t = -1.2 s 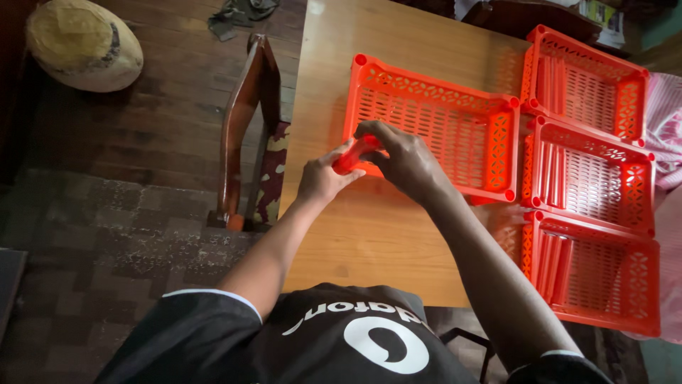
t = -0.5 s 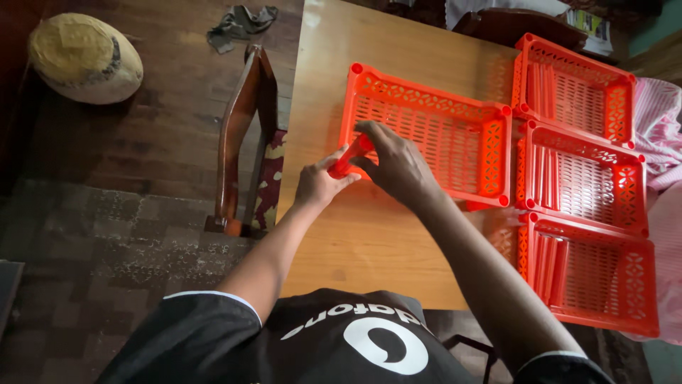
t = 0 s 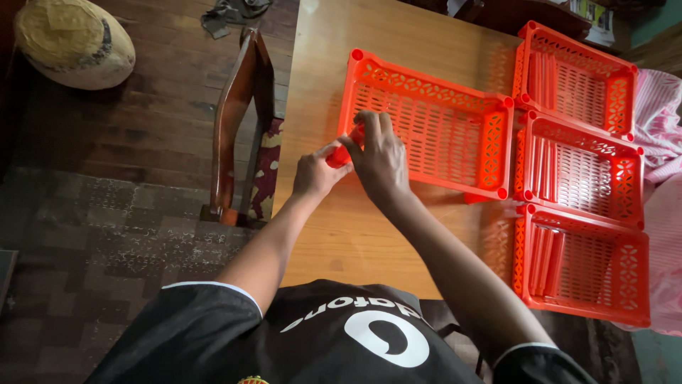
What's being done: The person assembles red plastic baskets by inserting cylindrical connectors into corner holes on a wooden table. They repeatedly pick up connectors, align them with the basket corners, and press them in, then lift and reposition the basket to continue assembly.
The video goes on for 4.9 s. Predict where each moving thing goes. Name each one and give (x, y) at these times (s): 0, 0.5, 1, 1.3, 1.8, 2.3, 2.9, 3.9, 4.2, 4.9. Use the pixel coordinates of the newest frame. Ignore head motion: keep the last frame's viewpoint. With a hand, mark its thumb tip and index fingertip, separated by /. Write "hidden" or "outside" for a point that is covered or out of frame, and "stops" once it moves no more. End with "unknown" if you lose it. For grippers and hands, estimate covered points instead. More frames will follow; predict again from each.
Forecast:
red cylindrical connector: (347, 147) (350, 150) (349, 147) (348, 146) (347, 145) (346, 141) (348, 132) (320, 152) stops
red cylindrical connector: hidden hidden hidden hidden hidden hidden hidden (566, 68) (566, 68) (555, 47)
left hand: (354, 166)/(344, 140) (357, 171)/(342, 138) (356, 170)/(343, 138) (355, 168)/(343, 141) (356, 168)/(342, 136) (351, 166)/(339, 139) (343, 160)/(337, 142) (462, 206)/(469, 202) (475, 185)/(479, 181) (431, 204)/(436, 199)
right hand: (341, 139)/(359, 121) (355, 152)/(351, 127) (350, 150)/(364, 123) (341, 145)/(367, 125) (348, 146)/(365, 130) (345, 142)/(364, 127) (343, 147)/(361, 115) (569, 140)/(566, 141) (578, 91)/(580, 91) (559, 68)/(564, 70)

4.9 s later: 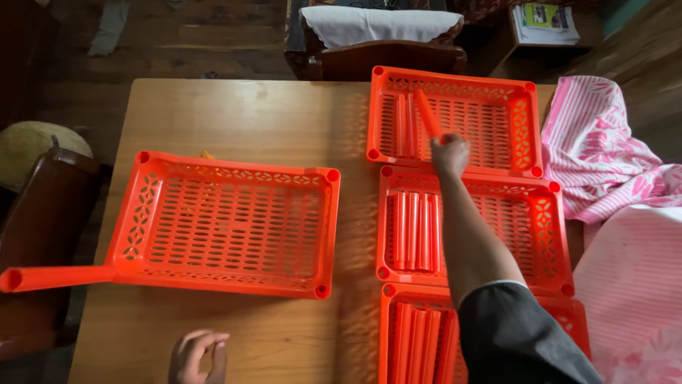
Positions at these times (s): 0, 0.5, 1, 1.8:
red cylindrical connector: (427, 115) (428, 204) outside outside
left hand: (220, 343)/(222, 337) (263, 321)/(265, 314) (290, 354)/(288, 331) (285, 353)/(288, 342)
right hand: (435, 139)/(446, 139) (472, 227)/(490, 208) outside/(283, 379) outside/(264, 368)

